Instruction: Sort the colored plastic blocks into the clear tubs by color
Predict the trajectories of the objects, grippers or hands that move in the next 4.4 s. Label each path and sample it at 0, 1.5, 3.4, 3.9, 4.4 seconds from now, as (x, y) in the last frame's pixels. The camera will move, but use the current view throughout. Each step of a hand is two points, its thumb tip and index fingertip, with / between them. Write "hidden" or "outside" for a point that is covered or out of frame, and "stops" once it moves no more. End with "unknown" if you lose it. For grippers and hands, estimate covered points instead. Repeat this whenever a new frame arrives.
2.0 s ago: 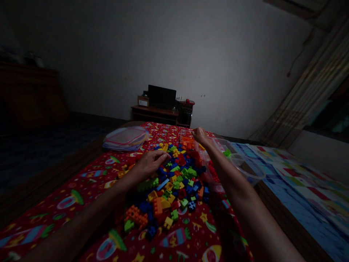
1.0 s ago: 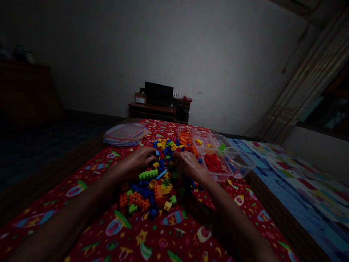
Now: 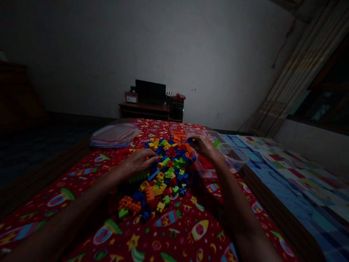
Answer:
long green block: (139, 177) (139, 177) hidden (156, 157) (162, 165)
left hand: (159, 158)/(158, 161) (155, 159)/(159, 151) unknown
right hand: (191, 144)/(188, 140) (177, 156)/(175, 157) (197, 149)/(193, 149) (179, 152)/(176, 153) (163, 165)/(159, 158)

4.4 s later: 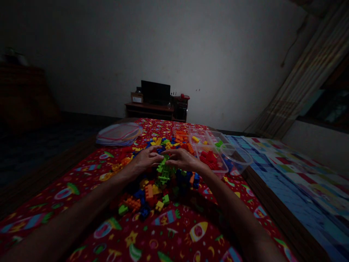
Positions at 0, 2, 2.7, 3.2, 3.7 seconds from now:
left hand: (167, 157)/(165, 150) (125, 166)/(130, 161) (167, 143)/(171, 140) (139, 151)/(142, 148) (164, 161)/(167, 150)
right hand: (164, 164)/(159, 157) (131, 219)/(121, 213) (178, 163)/(174, 158) (173, 166)/(170, 155) (183, 145)/(178, 143)

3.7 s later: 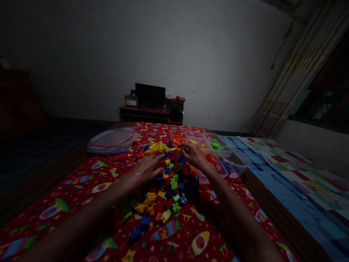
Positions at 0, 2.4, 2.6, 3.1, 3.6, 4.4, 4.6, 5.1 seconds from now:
long yellow block: hidden (150, 151) (152, 149) (184, 141) (200, 139) hidden hidden hidden
yellow block: hidden hidden hidden hidden hidden (157, 150) (172, 142) (174, 145)
left hand: (162, 168)/(165, 155) (105, 179)/(105, 166) (127, 159)/(125, 153) (147, 152)/(150, 156) (152, 151)/(158, 149) (152, 151)/(153, 142) (154, 146)/(153, 141) (158, 146)/(158, 143)
right hand: (181, 150)/(176, 149) (152, 156)/(152, 152) (156, 157)/(157, 151) (177, 143)/(182, 146) (203, 137)/(203, 139) (161, 155)/(161, 155) (173, 144)/(171, 146) (173, 149)/(175, 147)

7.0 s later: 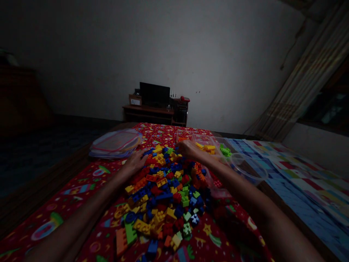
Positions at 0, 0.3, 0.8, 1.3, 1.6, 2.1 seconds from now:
long yellow studded block: hidden hidden hidden hidden (158, 151) (167, 172)
left hand: (148, 155)/(151, 151) (148, 156)/(150, 152) (137, 154)/(141, 158) (137, 154)/(142, 159) (146, 154)/(152, 154) (168, 167)/(172, 164)
right hand: (178, 152)/(176, 150) (174, 158)/(174, 158) unknown

